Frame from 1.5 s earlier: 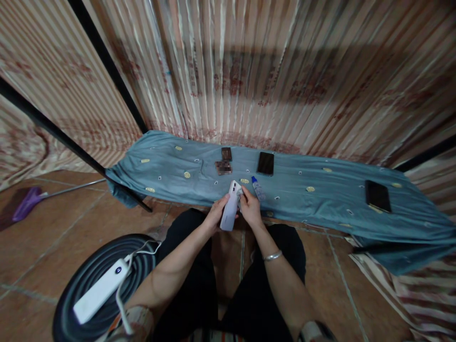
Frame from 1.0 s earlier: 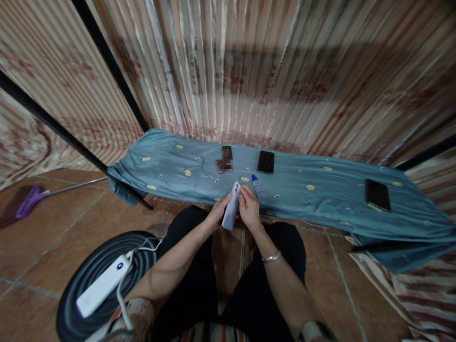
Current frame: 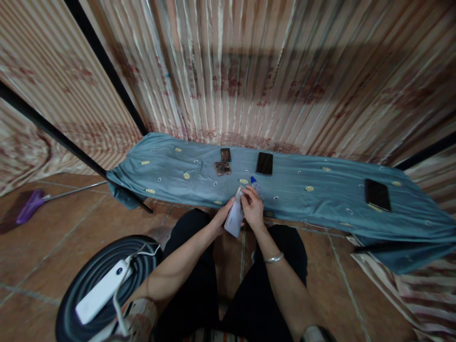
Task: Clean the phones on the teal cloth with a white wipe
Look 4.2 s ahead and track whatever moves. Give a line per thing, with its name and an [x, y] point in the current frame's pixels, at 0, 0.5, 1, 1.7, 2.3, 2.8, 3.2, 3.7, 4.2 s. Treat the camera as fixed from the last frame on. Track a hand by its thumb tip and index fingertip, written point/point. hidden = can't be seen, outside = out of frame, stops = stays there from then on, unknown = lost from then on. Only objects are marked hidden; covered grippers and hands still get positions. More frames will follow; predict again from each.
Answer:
left hand: [235, 198]/[241, 206] [236, 196]/[240, 204] [241, 191]/[241, 197] [238, 191]/[240, 197] [236, 195]/[238, 199] [239, 199]/[236, 198] [239, 198]/[235, 198] [242, 202]/[236, 199] [238, 198]/[234, 197]

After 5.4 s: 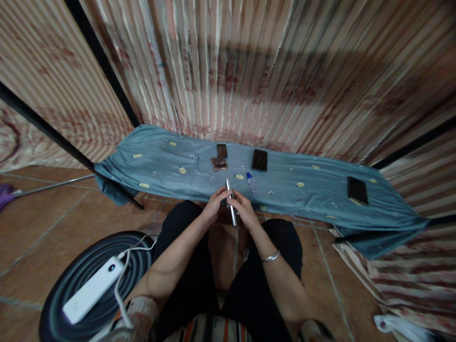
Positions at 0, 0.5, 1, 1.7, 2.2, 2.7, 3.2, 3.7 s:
smartphone with pale lavender back: [232, 202] [231, 204] [223, 198] [224, 193] [222, 192] [224, 189] [224, 189] [227, 195]
white wipe: [227, 203] [227, 204] [227, 217] [232, 219] [230, 219] [235, 215] [237, 214] [247, 196]
left hand: [231, 191]/[231, 190] [230, 192]/[221, 183] [222, 186]/[204, 178] [229, 188]/[225, 186] [231, 191]/[223, 185] [216, 181]/[218, 183] [217, 182]/[224, 185] [221, 188]/[221, 187]
right hand: [227, 199]/[225, 190] [228, 200]/[223, 192] [225, 208]/[219, 203] [231, 205]/[225, 199] [229, 205]/[222, 202] [234, 205]/[228, 206] [233, 205]/[230, 208] [248, 192]/[246, 186]

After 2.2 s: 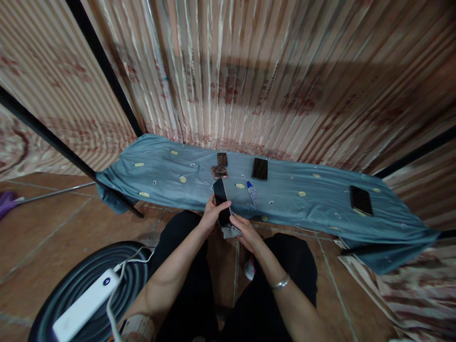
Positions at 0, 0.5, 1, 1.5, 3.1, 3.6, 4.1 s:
smartphone with pale lavender back: [222, 202] [225, 199] [225, 199] [228, 205] [227, 215] [223, 210] [218, 202]
white wipe: [231, 231] [235, 226] [237, 225] [248, 206] [237, 198] [233, 200] [224, 210]
left hand: [231, 202]/[223, 195] [216, 191]/[218, 192] [218, 191]/[224, 195] [221, 197]/[222, 196] [223, 198]/[231, 205] [215, 193]/[228, 199] [204, 188]/[218, 194]
right hand: [229, 216]/[222, 212] [234, 216]/[229, 216] [233, 216]/[230, 219] [248, 202]/[246, 196] [229, 211]/[233, 195] [227, 212]/[232, 195] [221, 225]/[222, 206]

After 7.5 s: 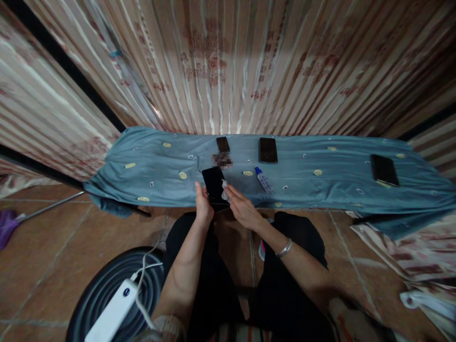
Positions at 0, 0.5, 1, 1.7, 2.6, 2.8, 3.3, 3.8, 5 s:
smartphone with pale lavender back: [216, 188] [217, 188] [219, 187] [222, 185] [225, 189] [225, 189] [232, 195] [237, 196] [226, 188]
white wipe: [225, 191] [233, 202] [223, 203] [218, 196] [218, 174] [218, 174] [224, 173] [230, 178] [236, 190]
left hand: [197, 181]/[214, 180] [198, 181]/[214, 175] [201, 180]/[218, 177] [202, 179]/[221, 183] [219, 184]/[223, 181] [222, 184]/[226, 180] [229, 184]/[233, 184] [233, 186]/[236, 193] [215, 179]/[222, 184]
right hand: [231, 202]/[222, 186] [238, 203]/[226, 193] [227, 208]/[216, 202] [221, 204]/[211, 197] [220, 185]/[213, 177] [221, 184]/[213, 175] [226, 178]/[219, 172] [232, 175]/[226, 173] [236, 186]/[233, 192]

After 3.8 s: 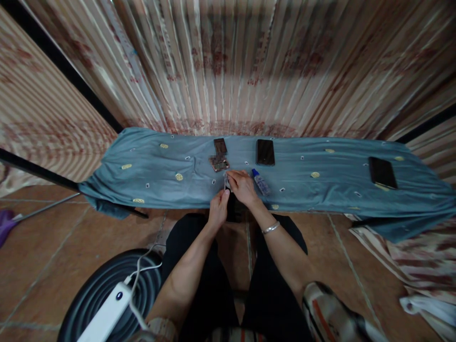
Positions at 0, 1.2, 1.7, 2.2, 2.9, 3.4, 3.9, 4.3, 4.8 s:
smartphone with pale lavender back: [233, 199] [223, 191] [220, 188] [219, 186] [220, 187] [225, 187] [231, 189] [232, 192] [233, 196]
white wipe: [227, 180] [232, 192] [232, 202] [231, 205] [229, 203] [221, 206] [222, 199] [222, 200] [226, 187]
left hand: [228, 189]/[232, 195] [211, 181]/[219, 186] [207, 181]/[215, 183] [205, 179]/[215, 180] [205, 179]/[220, 176] [210, 179]/[220, 183] [215, 181]/[223, 187] [216, 182]/[225, 189] [221, 184]/[227, 183]
right hand: [229, 177]/[223, 175] [233, 188]/[230, 194] [233, 196]/[230, 202] [235, 199]/[228, 195] [234, 201]/[226, 194] [223, 209]/[214, 202] [224, 201]/[216, 196] [224, 199]/[217, 195] [229, 191]/[221, 183]

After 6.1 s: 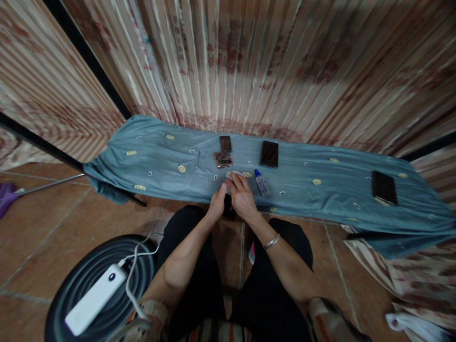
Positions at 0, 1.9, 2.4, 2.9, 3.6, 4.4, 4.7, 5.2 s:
smartphone with pale lavender back: [232, 197] hidden [221, 185] [222, 185] [223, 184] [230, 196] [233, 198] [236, 200]
white wipe: [230, 178] [231, 185] [226, 196] [228, 202] [221, 205] [227, 183] [230, 179] [234, 176]
right hand: [230, 188]/[224, 179] [237, 189]/[231, 177] [234, 201]/[225, 188] [233, 203]/[224, 194] [222, 203]/[216, 196] [226, 186]/[223, 178] [230, 183]/[228, 174] [234, 180]/[234, 169]

